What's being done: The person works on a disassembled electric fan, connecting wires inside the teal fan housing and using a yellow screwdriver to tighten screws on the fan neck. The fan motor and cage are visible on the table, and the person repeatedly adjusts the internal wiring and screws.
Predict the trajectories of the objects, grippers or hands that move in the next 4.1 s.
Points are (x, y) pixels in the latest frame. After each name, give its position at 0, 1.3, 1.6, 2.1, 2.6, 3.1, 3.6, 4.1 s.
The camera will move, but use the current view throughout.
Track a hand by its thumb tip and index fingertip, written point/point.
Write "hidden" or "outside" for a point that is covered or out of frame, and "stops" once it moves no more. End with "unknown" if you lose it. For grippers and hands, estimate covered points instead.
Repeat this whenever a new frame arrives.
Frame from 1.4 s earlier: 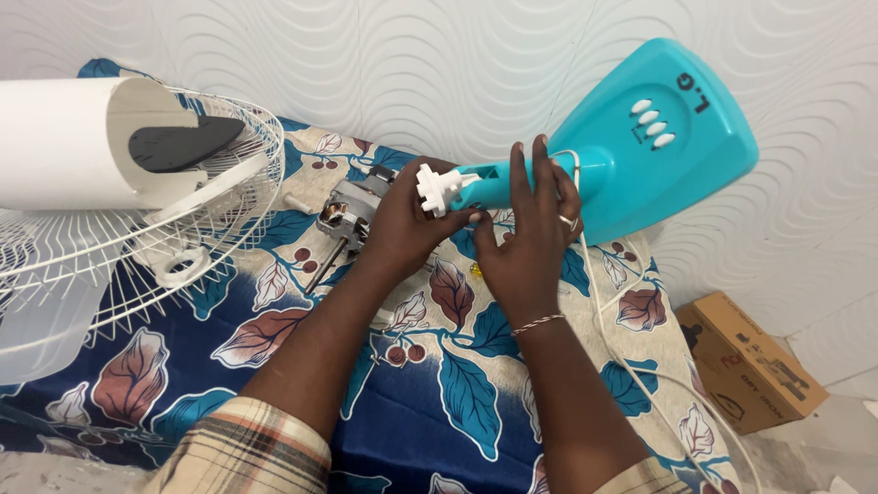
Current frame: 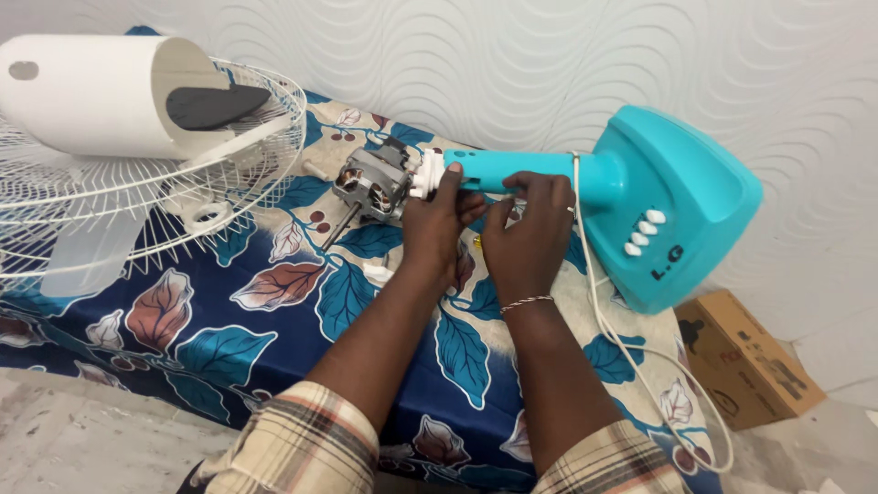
teal fan base with neck: (624, 189) (648, 195) (625, 186) (631, 181) stops
yellow screwdriver: (477, 243) (549, 119) (517, 106) (482, 83) (478, 89) (477, 89) (486, 90) (463, 89)
right hand: (503, 203)/(510, 186) (562, 108)/(585, 55) (529, 99)/(547, 50) (494, 72)/(498, 14) (487, 79)/(490, 24) (486, 77)/(493, 21) (496, 81)/(512, 19) (460, 78)/(471, 24)

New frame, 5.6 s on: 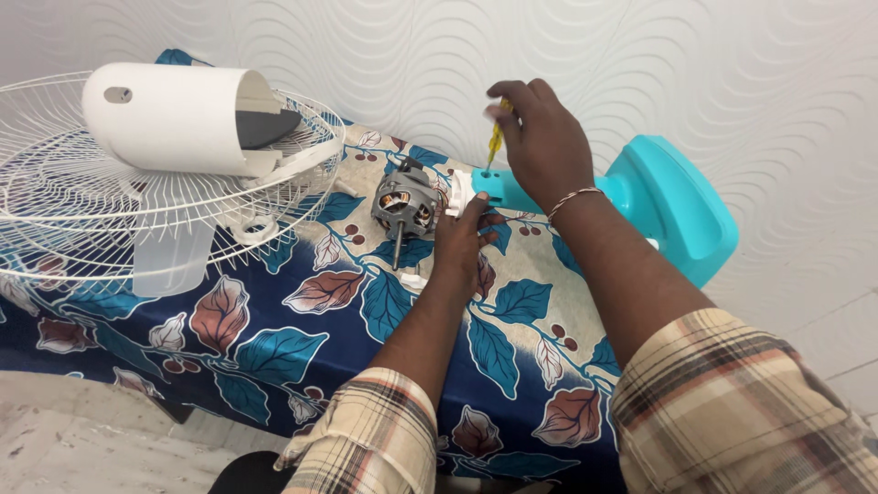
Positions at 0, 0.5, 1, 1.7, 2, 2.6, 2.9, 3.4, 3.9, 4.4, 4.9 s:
yellow screwdriver: (495, 137) (507, 127) (513, 132) (497, 131) (502, 129) (505, 130) (508, 130) (514, 133) (500, 127) (504, 125) (496, 126)
right hand: (494, 111)/(495, 98) (519, 94)/(509, 75) (523, 123)/(531, 89) (492, 118)/(490, 86) (493, 104)/(496, 70) (503, 106)/(499, 72) (508, 103)/(507, 77) (516, 104)/(526, 71) (493, 98)/(492, 71) (493, 105)/(496, 83) (491, 118)/(488, 81)

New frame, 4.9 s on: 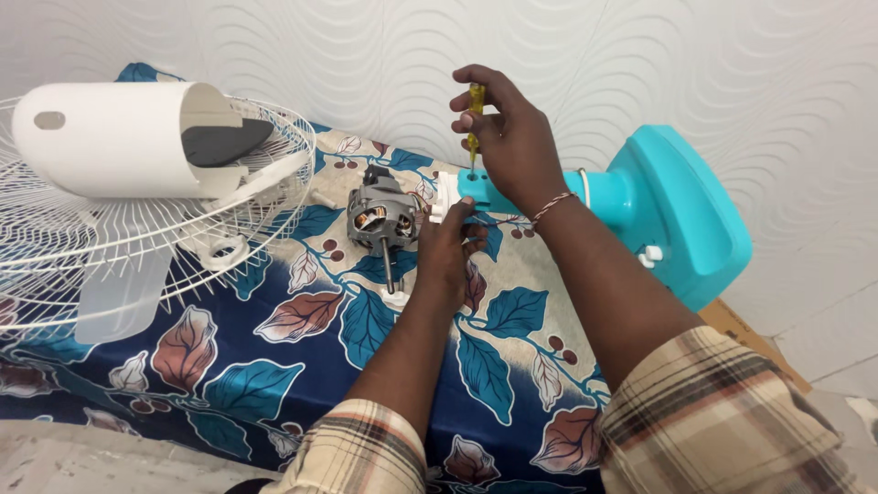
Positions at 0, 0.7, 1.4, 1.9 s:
yellow screwdriver: (473, 129) (479, 126) (491, 130) (484, 147)
right hand: (467, 120)/(460, 80) (463, 108)/(468, 69) (487, 116)/(486, 85) (475, 135)/(480, 105)

